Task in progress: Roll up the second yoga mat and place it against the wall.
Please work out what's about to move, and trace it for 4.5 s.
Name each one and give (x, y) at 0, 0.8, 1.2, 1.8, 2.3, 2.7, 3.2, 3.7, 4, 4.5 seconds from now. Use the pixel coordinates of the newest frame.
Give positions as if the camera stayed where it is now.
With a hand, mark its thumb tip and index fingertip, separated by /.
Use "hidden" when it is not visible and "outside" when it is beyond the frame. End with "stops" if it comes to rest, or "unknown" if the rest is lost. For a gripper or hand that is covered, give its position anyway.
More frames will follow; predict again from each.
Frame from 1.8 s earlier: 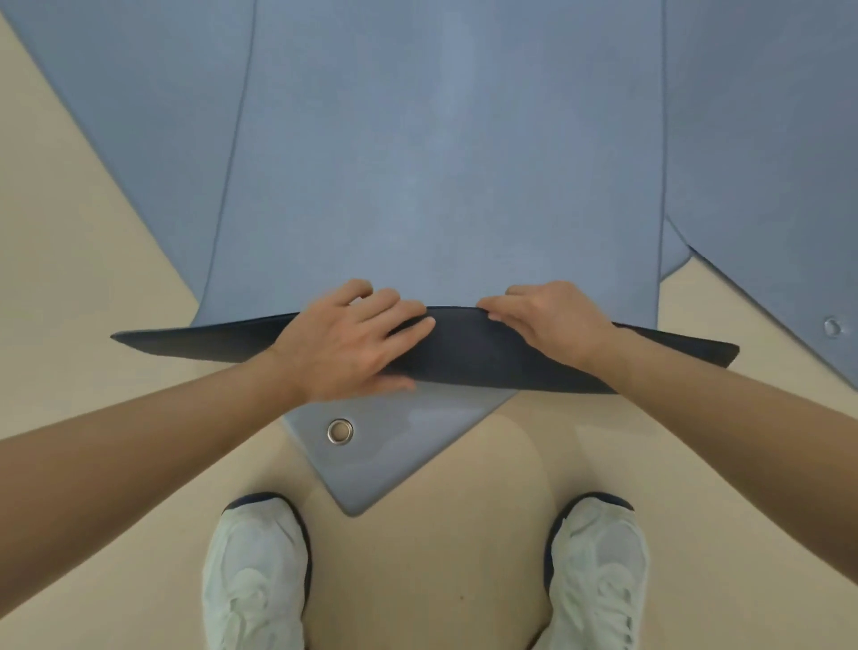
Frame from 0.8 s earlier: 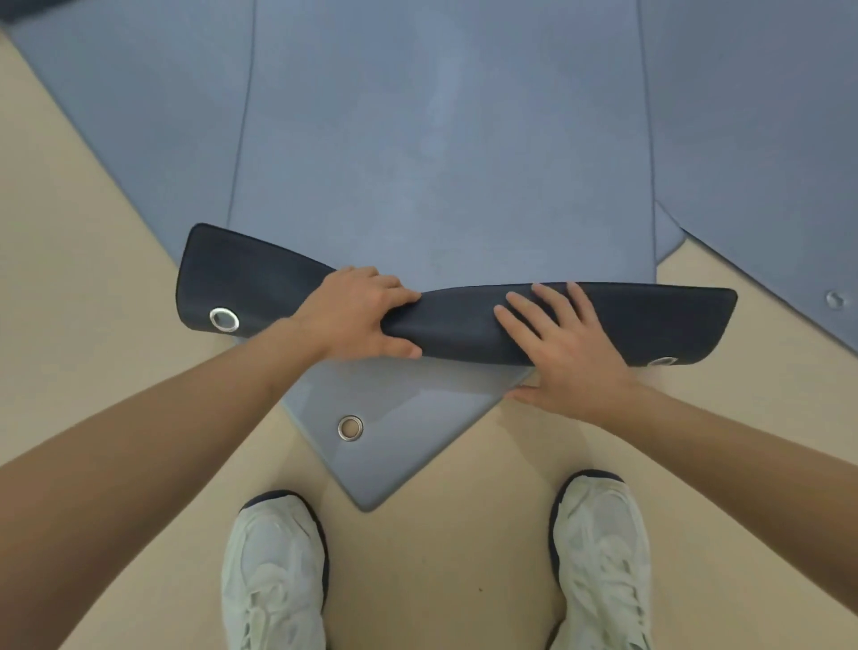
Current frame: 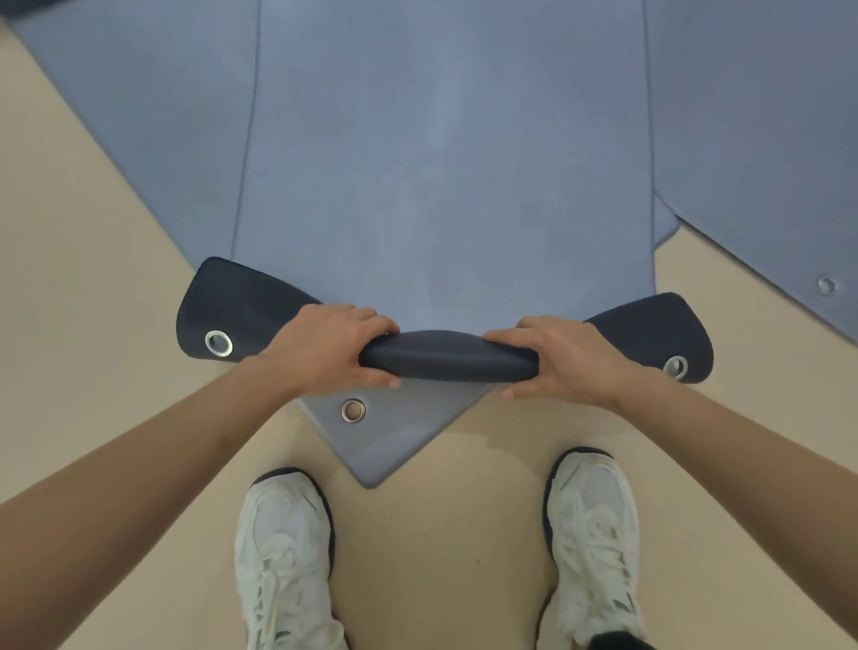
blue-grey yoga mat with black underside: (449, 181) (453, 179) (458, 158) (458, 108) (471, 63) (465, 156) (463, 207) (472, 171) (470, 151) (467, 137)
left hand: (400, 378)/(395, 334) (415, 293)/(401, 267) (419, 340)/(423, 277) (428, 262)/(435, 209) (410, 269)/(418, 198) (400, 329)/(412, 276) (405, 369)/(424, 310) (437, 335)/(443, 272) (444, 276)/(455, 224) (410, 299)/(432, 206)
right hand: (501, 388)/(485, 333) (507, 361)/(489, 284) (503, 314)/(480, 244) (506, 309)/(507, 224) (509, 268)/(501, 199) (514, 337)/(497, 270) (514, 361)/(494, 305) (515, 297)/(522, 235) (513, 354)/(512, 286) (520, 317)/(513, 230)

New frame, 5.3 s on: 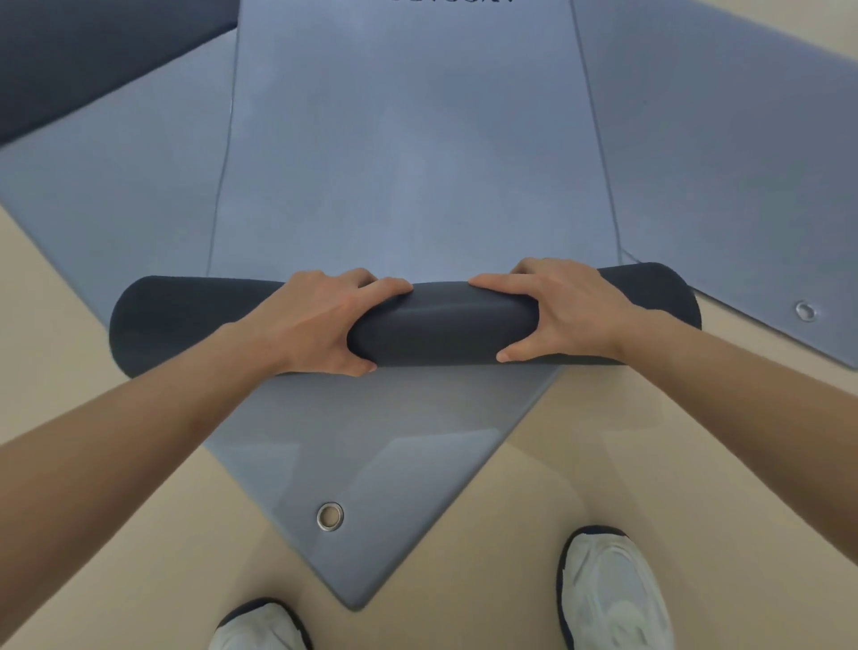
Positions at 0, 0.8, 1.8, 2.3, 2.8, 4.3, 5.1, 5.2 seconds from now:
blue-grey yoga mat with black underside: (413, 208) (416, 301) (413, 242) (411, 213) (411, 254) (435, 336) (441, 295) (440, 284)
left hand: (372, 364)/(404, 289) (394, 535)/(414, 445) (391, 404)/(394, 306) (378, 346)/(397, 239) (382, 389)/(407, 291) (444, 406)/(442, 329) (426, 364)/(418, 270) (423, 362)/(416, 254)
right hand: (498, 355)/(473, 279) (510, 428)/(494, 352) (465, 388)/(452, 292) (461, 343)/(451, 240) (484, 382)/(449, 282) (483, 436)/(490, 370) (465, 327)/(481, 256) (470, 361)/(474, 260)

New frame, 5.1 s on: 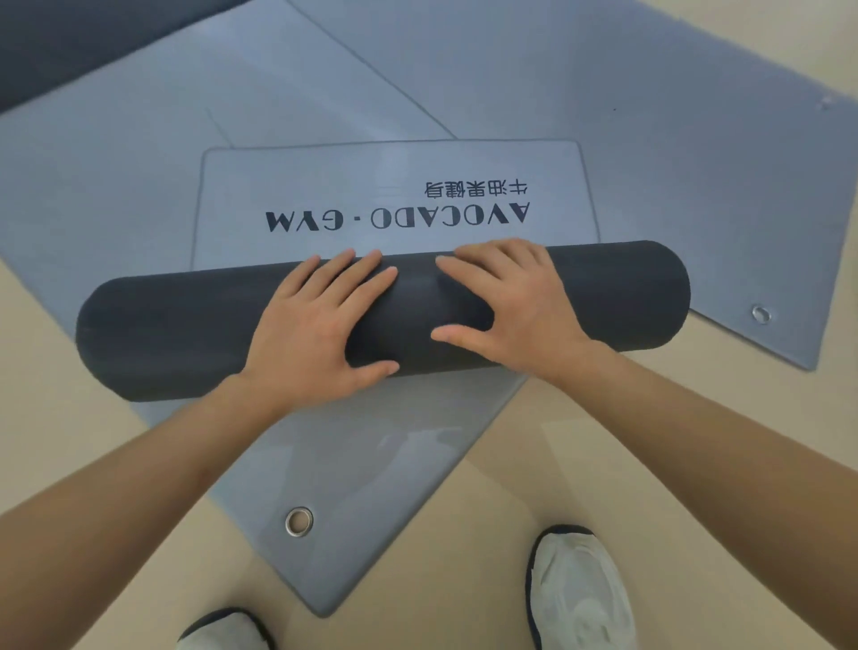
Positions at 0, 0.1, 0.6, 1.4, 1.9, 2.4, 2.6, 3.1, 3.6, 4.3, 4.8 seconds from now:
blue-grey yoga mat with black underside: (409, 295) (408, 284) (396, 253) (412, 418) (399, 417) (395, 379) (386, 364) (406, 306) (383, 283) (447, 308) (841, 594)
left hand: (393, 364)/(386, 269) (391, 361)/(384, 254) (362, 340)/(387, 207) (378, 503)/(409, 367) (375, 435)/(396, 346) (369, 464)/(362, 359) (371, 429)/(356, 319) (291, 345)/(259, 293) (190, 348)/(93, 311) (104, 357)/(87, 379) unknown
right hand: (432, 327)/(448, 257) (438, 361)/(442, 260) (445, 322)/(423, 207) (477, 480)/(434, 361) (435, 470)/(432, 384) (411, 377)/(405, 308) (399, 356)/(411, 295) (365, 371)/(363, 269) (346, 312)/(348, 224) (243, 423)/(271, 304) unknown

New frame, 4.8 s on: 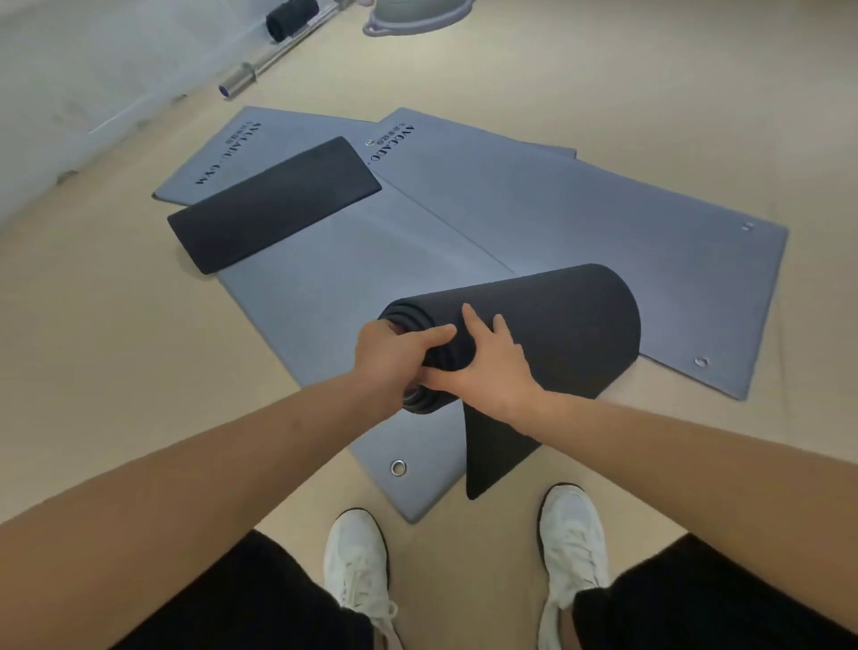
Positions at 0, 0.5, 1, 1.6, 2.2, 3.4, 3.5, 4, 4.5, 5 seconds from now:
blue-grey yoga mat with black underside: (530, 342) (541, 353) (546, 365) (531, 374) (512, 251) hidden hidden hidden outside outside
left hand: (453, 330)/(433, 338) (447, 371)/(445, 337) (492, 360)/(508, 313) (501, 327)/(477, 298) (495, 245)/(496, 204) outside unknown
right hand: (411, 371)/(465, 302) (461, 394)/(496, 321) (504, 404)/(552, 340) (561, 379)/(596, 311) (535, 257)/(550, 216) outside outside outside outside outside

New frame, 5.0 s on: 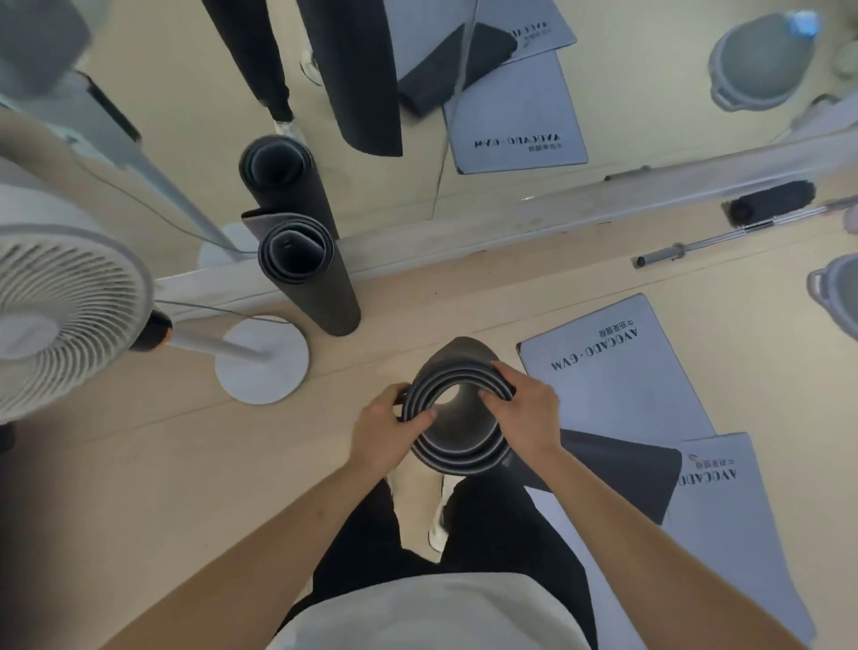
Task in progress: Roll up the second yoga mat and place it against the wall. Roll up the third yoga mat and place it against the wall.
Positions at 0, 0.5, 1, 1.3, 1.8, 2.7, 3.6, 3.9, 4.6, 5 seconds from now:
blue-grey yoga mat with black underside: (459, 409) (424, 330) (406, 287) (389, 275) (394, 266) (386, 270) (383, 270) (394, 272) stops
left hand: (433, 408)/(416, 386) (411, 286)/(399, 282) (382, 232)/(377, 233) (368, 227)/(366, 239) (381, 247)/(377, 254) (369, 244)/(369, 261) (385, 267)/(374, 270) (433, 281)/(432, 277) (534, 520)/(535, 516) outside
right hand: (483, 389)/(483, 368) (447, 272)/(444, 258) (417, 224)/(421, 212) (406, 223)/(410, 218) (406, 238)/(427, 221) (403, 232)/(413, 228) (442, 245)/(447, 245) (474, 268)/(475, 265) (568, 579)/(575, 573) outside

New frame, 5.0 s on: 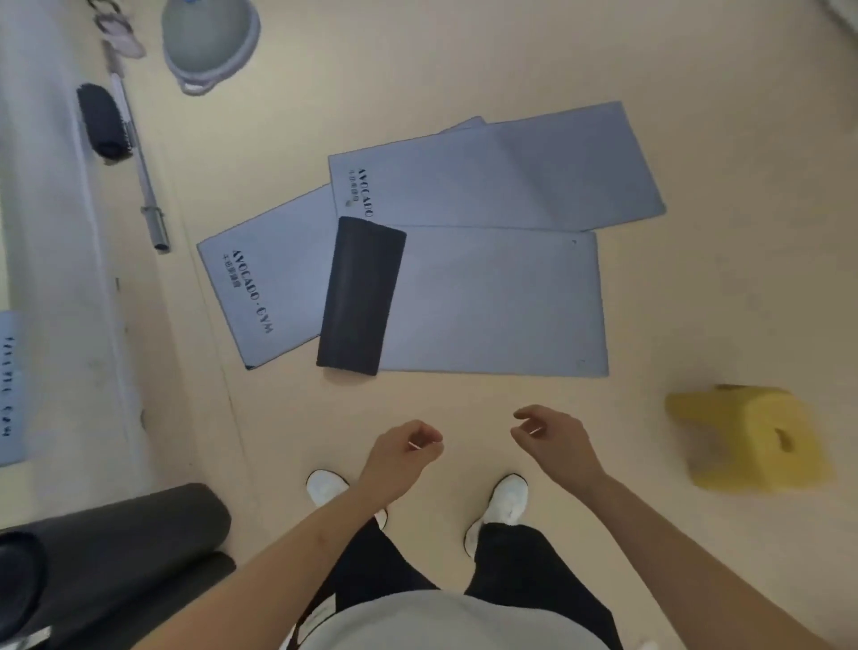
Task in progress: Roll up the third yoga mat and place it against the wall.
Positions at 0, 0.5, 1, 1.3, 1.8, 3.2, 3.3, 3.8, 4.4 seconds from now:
blue-grey yoga mat with folded-over black end: (463, 300) (463, 300) (463, 300) (463, 300) (463, 300) (473, 315) (473, 320) (464, 324) (459, 332)
left hand: (440, 447)/(443, 447) (662, 369)/(665, 371) (679, 272)/(679, 274) (653, 248)/(654, 252) (619, 318)/(602, 318) (602, 350)/(592, 356) (607, 350)/(599, 358) (581, 357)/(572, 366) (562, 362)/(541, 357)
right hand: (513, 433)/(511, 423) (713, 392)/(706, 386) (758, 265)/(750, 266) (703, 230)/(695, 228) (625, 298)/(604, 291) (614, 310)/(607, 306) (619, 317)/(612, 312) (593, 323)/(581, 316) (550, 329)/(537, 320)

